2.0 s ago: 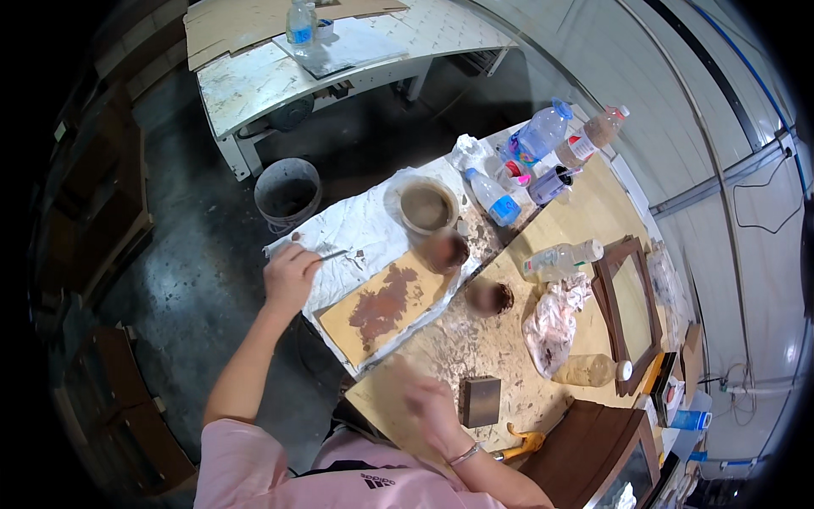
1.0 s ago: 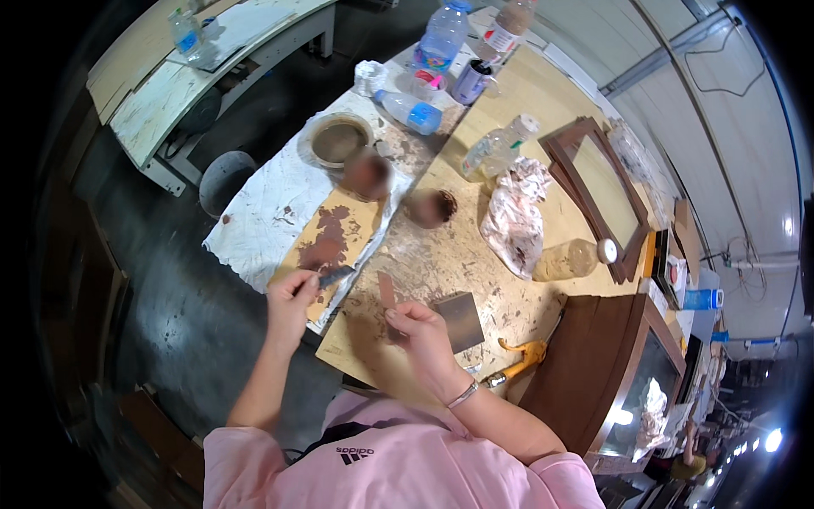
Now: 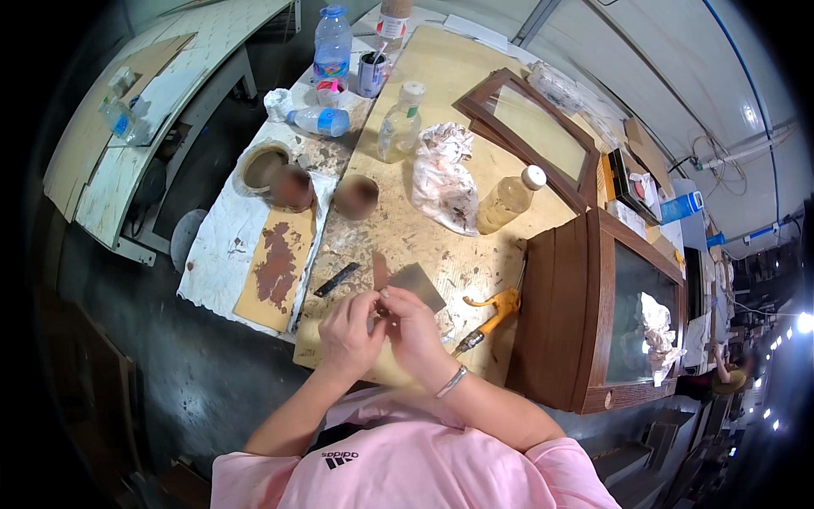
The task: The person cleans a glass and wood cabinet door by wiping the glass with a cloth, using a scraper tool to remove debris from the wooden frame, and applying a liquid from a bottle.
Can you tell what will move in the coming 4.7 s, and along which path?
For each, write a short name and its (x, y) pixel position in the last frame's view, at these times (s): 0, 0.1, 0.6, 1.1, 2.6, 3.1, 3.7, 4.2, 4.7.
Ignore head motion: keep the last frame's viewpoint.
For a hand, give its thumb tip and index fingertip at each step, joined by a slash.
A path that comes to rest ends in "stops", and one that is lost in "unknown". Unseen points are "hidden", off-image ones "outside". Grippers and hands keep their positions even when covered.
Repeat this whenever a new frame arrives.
scraper coated in brown putty: (380, 275) (372, 266) (319, 198) hidden (344, 201) (345, 203) (350, 203) hidden hidden
left hand: (381, 317)/(376, 295) (374, 307)/(369, 285) (331, 215)/(331, 210) (339, 193)/(338, 196) (335, 202)/(334, 206) (340, 194)/(336, 197) (346, 197)/(343, 199) stops
right hand: (384, 291)/(380, 286) (376, 284)/(371, 278) (362, 237)/(375, 218) (352, 227)/(368, 193) stops

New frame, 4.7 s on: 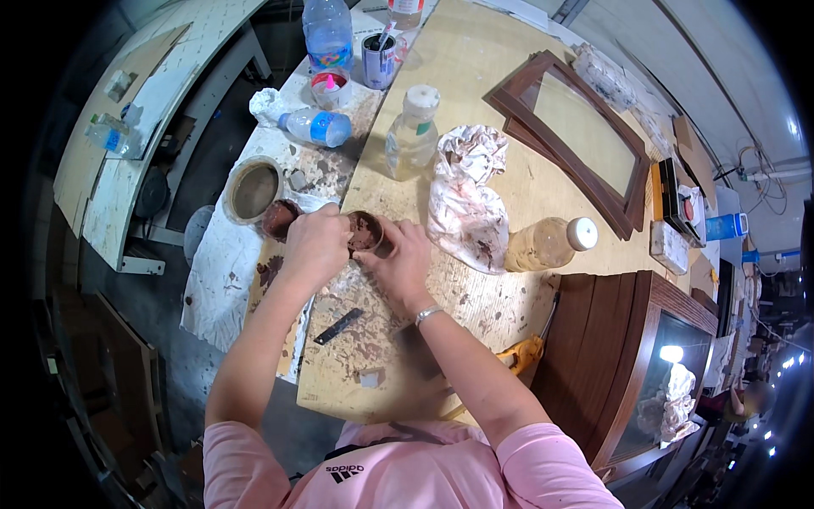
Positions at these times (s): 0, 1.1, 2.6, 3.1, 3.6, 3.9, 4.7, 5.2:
scraper coated in brown putty: hidden (334, 241) (570, 451) (577, 451) (582, 452) stops
white wiping cloth: (677, 405) (677, 405) (666, 377) stops
left hand: (346, 234)/(342, 236) (325, 241)/(325, 245) (559, 450)/(576, 442) (564, 448)/(585, 449) (570, 448)/(591, 449) (575, 443)/(596, 446) (573, 446)/(596, 449) (579, 448)/(593, 444)
right hand: (361, 258)/(377, 219) (363, 259)/(379, 218) (657, 397)/(674, 387) stops

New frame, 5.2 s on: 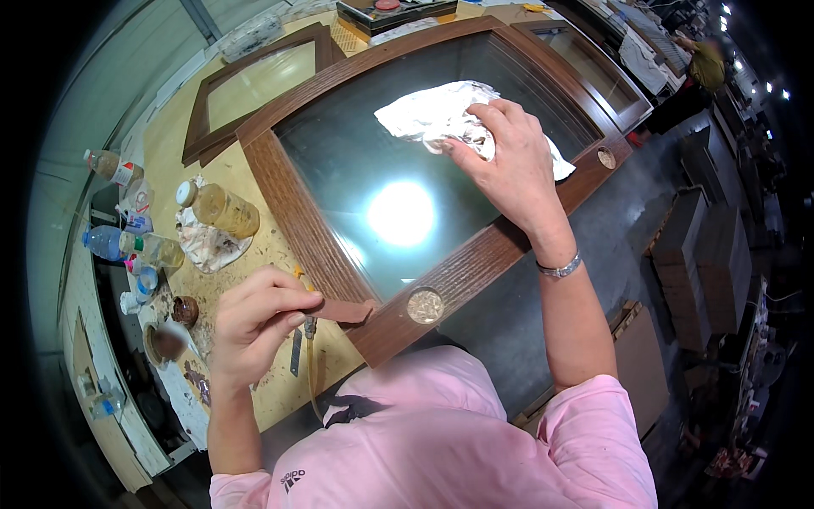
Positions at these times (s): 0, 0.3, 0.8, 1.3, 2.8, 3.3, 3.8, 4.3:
scraper coated in brown putty: (334, 310) (334, 310) (334, 312) (333, 314) (239, 315) (201, 212) (197, 167) (200, 159)
left hand: (303, 316)/(313, 298) (305, 312)/(316, 300) (304, 312)/(316, 303) (306, 315)/(316, 307) (249, 332)/(239, 316) (225, 224)/(223, 213) (232, 174)/(235, 168) (233, 167)/(237, 161)
right hand: (449, 147)/(471, 112) (450, 146)/(470, 113) (449, 146)/(471, 113) (448, 147)/(472, 114) (460, 167)/(475, 126) (464, 166)/(477, 125) (476, 167)/(486, 124) (476, 167)/(485, 123)

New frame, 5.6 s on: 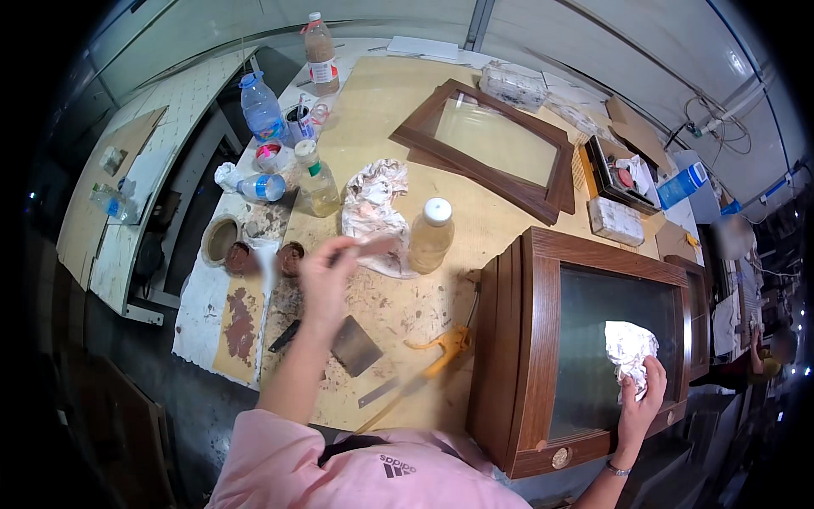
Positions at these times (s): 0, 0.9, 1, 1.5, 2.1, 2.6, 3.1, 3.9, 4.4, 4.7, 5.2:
scraper coated in brown putty: (371, 248) (308, 300) (308, 300) hidden hidden hidden hidden hidden hidden hidden hidden
white wiping cloth: (631, 354) (573, 372) (569, 304) (505, 218) (537, 321) (542, 403) (547, 398) (539, 428) (520, 402) (529, 435) (518, 436)
left hand: (352, 254)/(354, 244) (564, 381)/(600, 346) (549, 307)/(575, 266) (494, 224)/(514, 208) (515, 327)/(545, 315) (509, 443)/(541, 443) (536, 426)/(551, 418) (519, 433)/(552, 420) (483, 435)/(505, 438) (484, 461)/(506, 457) (494, 433)/(525, 427)
right hand: (626, 379)/(644, 359) (586, 392)/(598, 356) (601, 389)/(621, 359) (607, 376)/(624, 366) stops

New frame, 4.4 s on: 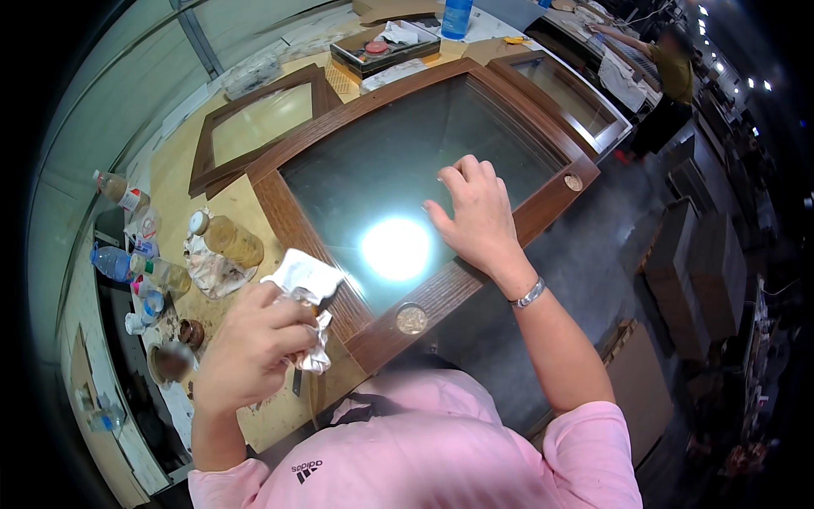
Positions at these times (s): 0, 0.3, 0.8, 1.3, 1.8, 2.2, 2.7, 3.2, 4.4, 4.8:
white wiping cloth: (305, 299) (350, 322) (354, 329) (274, 280) (324, 280) (397, 120) (302, 202) (449, 233) (437, 102) (424, 106)
white-capped bottle of yellow liquid: (229, 239) (229, 239) (229, 239) (229, 239) (229, 239) (229, 239) (229, 239) (229, 239) (248, 145) (305, 106)
left hand: (303, 350)/(317, 339) (324, 373)/(334, 358) (332, 341)/(343, 317) (273, 307)/(270, 283) (301, 290)/(299, 267) (381, 115)/(377, 103) (288, 212)/(273, 203) (444, 259)/(406, 200) (256, 180)/(238, 134) (307, 132)/(324, 91)
right hand: (435, 206)/(446, 180) (430, 206)/(440, 180) (435, 206)/(444, 180) (428, 209)/(443, 184) (435, 215)/(441, 186) (519, 137)/(526, 104) (521, 147)/(522, 108) (434, 231)/(374, 198) (439, 110)/(426, 99) (419, 109)/(408, 99)

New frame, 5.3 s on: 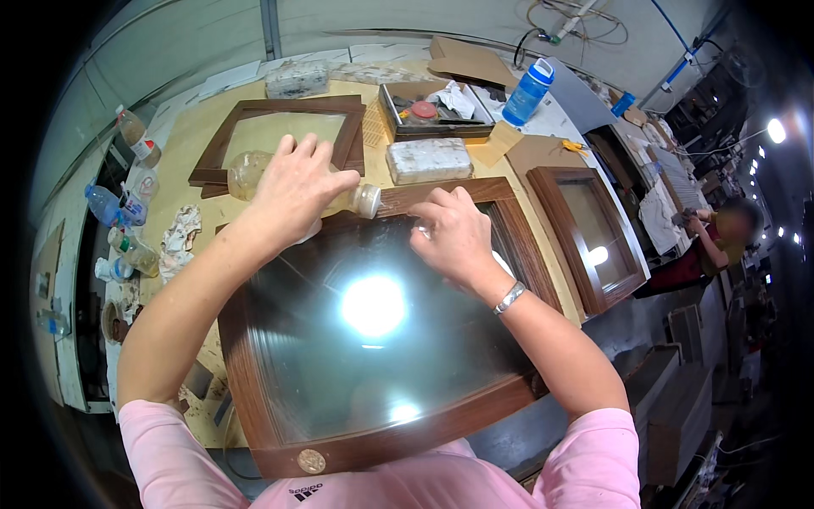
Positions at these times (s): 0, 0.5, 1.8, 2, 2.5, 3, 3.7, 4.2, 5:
white wiping cloth: (426, 233) (426, 230) (452, 227) (455, 243) (566, 320) (534, 343) (520, 345) (518, 349) (517, 238)
white-capped bottle of yellow liquid: (303, 186) (196, 180) (196, 244) stops
thin gray steel blade: (223, 408) (223, 408) (226, 401) (222, 400) (218, 421) (174, 405) (376, 224) (367, 224) hidden
left hand: (308, 199)/(346, 181) (214, 194)/(198, 150) (232, 410)/(225, 405) (227, 410)/(222, 408) (220, 445)/(213, 426) (179, 422)/(177, 419) (338, 247)/(351, 231) (320, 240)/(337, 229) (358, 242)/(363, 237)
right hand: (420, 230)/(415, 215) (419, 227)/(419, 219) (442, 218)/(443, 213) (445, 218)/(447, 213) (565, 294)/(568, 286) (528, 333)/(533, 322) (511, 347)/(517, 327) (515, 351)/(514, 335) (496, 197)/(500, 185)

